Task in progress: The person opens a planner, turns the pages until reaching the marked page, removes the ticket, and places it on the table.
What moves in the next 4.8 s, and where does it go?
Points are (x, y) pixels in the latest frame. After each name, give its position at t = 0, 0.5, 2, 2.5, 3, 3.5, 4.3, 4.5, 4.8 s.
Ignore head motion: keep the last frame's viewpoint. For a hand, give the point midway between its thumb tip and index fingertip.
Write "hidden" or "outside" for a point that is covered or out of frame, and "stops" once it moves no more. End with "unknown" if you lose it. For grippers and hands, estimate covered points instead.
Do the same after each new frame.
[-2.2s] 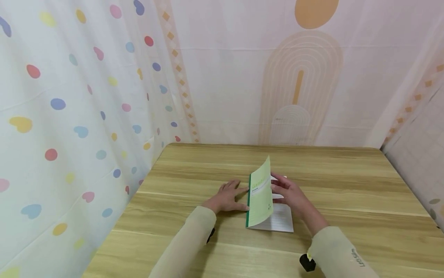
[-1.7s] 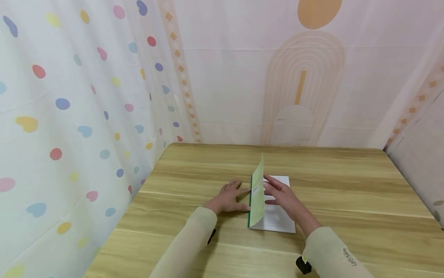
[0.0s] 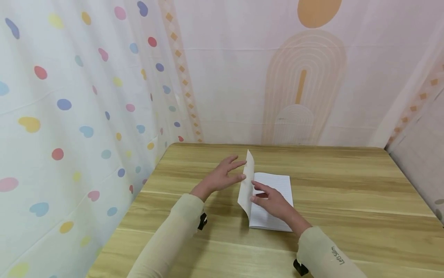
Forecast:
light green lined planner notebook: (264, 198) (261, 198) (253, 199) (253, 199) (256, 201) (259, 202) stops
right hand: (241, 188) (255, 190) (269, 199) (270, 199) (273, 200) (276, 201) (278, 196) (280, 193) (281, 186)

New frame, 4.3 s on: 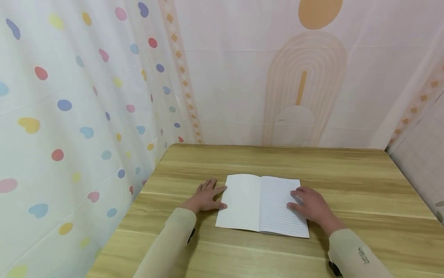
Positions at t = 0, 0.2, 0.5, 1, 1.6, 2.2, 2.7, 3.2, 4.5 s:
right hand: (279, 198) (281, 194) (282, 187) (280, 188) unknown

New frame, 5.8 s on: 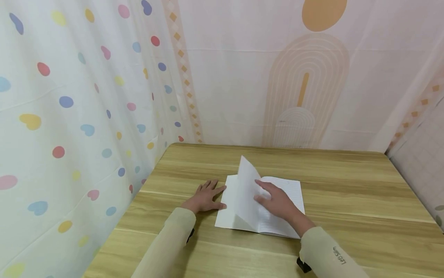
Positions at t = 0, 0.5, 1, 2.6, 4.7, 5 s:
right hand: (244, 188) (238, 212) (239, 212) (279, 190) (263, 172) (256, 177)

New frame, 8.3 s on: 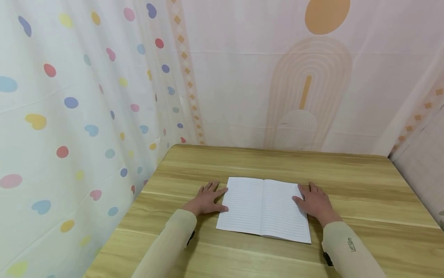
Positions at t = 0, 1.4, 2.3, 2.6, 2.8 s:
right hand: (285, 190) (287, 185) (281, 178) (277, 175) (275, 175)

